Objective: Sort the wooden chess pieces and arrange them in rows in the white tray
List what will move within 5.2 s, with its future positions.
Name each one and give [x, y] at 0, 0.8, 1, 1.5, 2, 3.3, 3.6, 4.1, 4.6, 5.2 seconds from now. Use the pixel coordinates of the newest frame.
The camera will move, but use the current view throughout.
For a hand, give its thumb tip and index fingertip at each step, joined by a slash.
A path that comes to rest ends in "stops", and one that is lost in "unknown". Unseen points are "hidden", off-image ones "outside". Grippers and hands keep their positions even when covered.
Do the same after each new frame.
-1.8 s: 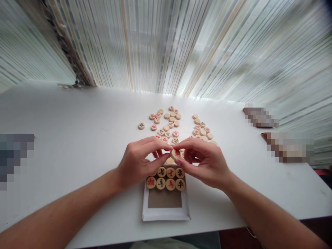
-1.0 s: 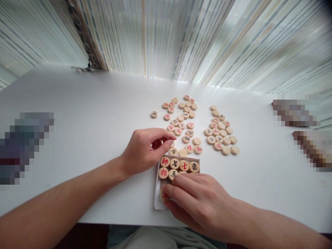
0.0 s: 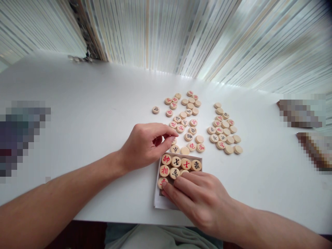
round wooden chess piece with red 車: [195, 97] [195, 97] [195, 97] [195, 97] [195, 97] [193, 108] [184, 122] stops
left hand: [172, 137]/[177, 140] [164, 108]/[168, 107] [157, 89]/[160, 88] [170, 62]/[174, 58] [166, 93]/[168, 91] [193, 101]/[189, 110] [188, 122]/[183, 124] [184, 126]/[184, 126] [185, 129]/[185, 125] [185, 127]/[186, 118]
right hand: [172, 192]/[167, 190] [202, 132]/[205, 147] [203, 135]/[206, 149] [203, 132]/[207, 146] [208, 119]/[204, 126] [197, 116]/[192, 105] [187, 128]/[183, 123] [184, 128]/[184, 122] [188, 126]/[188, 121] [188, 121]/[184, 116]

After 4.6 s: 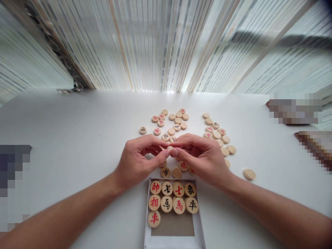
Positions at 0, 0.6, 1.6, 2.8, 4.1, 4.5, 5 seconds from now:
round wooden chess piece with red 車: [170, 149] [171, 146] [176, 150] [175, 150] [175, 153] [174, 154] [170, 152]
left hand: [171, 152]/[171, 147] [171, 150]/[171, 140] [171, 156]/[177, 145] [170, 156]/[179, 143] [172, 156]/[178, 147] [170, 156]/[176, 152] [174, 160]/[176, 151]
right hand: [171, 152]/[170, 146] [171, 146]/[169, 139] [168, 163]/[172, 150] [166, 163]/[168, 151] [165, 167]/[171, 157] [165, 167]/[167, 160] [166, 156]/[166, 162]

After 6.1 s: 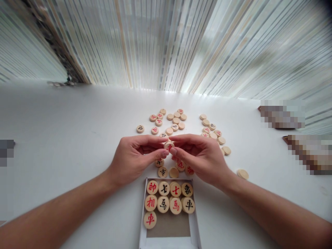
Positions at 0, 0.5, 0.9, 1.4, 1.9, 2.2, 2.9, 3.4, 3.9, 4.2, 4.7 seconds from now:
left hand: [170, 155]/[170, 140] [172, 152]/[172, 138] [172, 151]/[172, 139] [173, 156]/[169, 144] [171, 151]/[172, 139] [171, 153]/[174, 141] [172, 155]/[178, 143] [171, 151]/[178, 146] [171, 157]/[174, 142] [171, 152]/[176, 145] [170, 155]/[182, 145]
right hand: [169, 155]/[168, 140] [170, 151]/[166, 138] [168, 153]/[165, 138] [168, 158]/[163, 142] [171, 152]/[167, 138] [169, 158]/[168, 142] [170, 158]/[171, 146] [170, 160]/[171, 146] [167, 155]/[174, 154] [166, 158]/[174, 162] [163, 158]/[172, 170]

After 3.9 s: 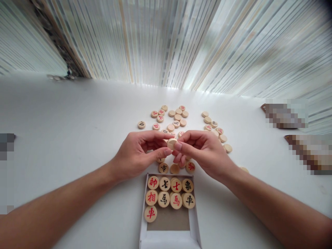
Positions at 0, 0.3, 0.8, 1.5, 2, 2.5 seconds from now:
round wooden chess piece with red 車: [172, 144] [173, 144] [172, 147] [175, 149] [176, 149] [174, 152]
left hand: [173, 153]/[176, 138] [173, 148]/[178, 141] [171, 151]/[184, 141] [174, 154]/[182, 146] [176, 154]/[181, 144] [176, 157]/[179, 149]
right hand: [169, 151]/[175, 150] [167, 153]/[175, 158] [165, 153]/[174, 166] [174, 144]/[175, 164] [174, 144]/[176, 165] [171, 149]/[176, 169]

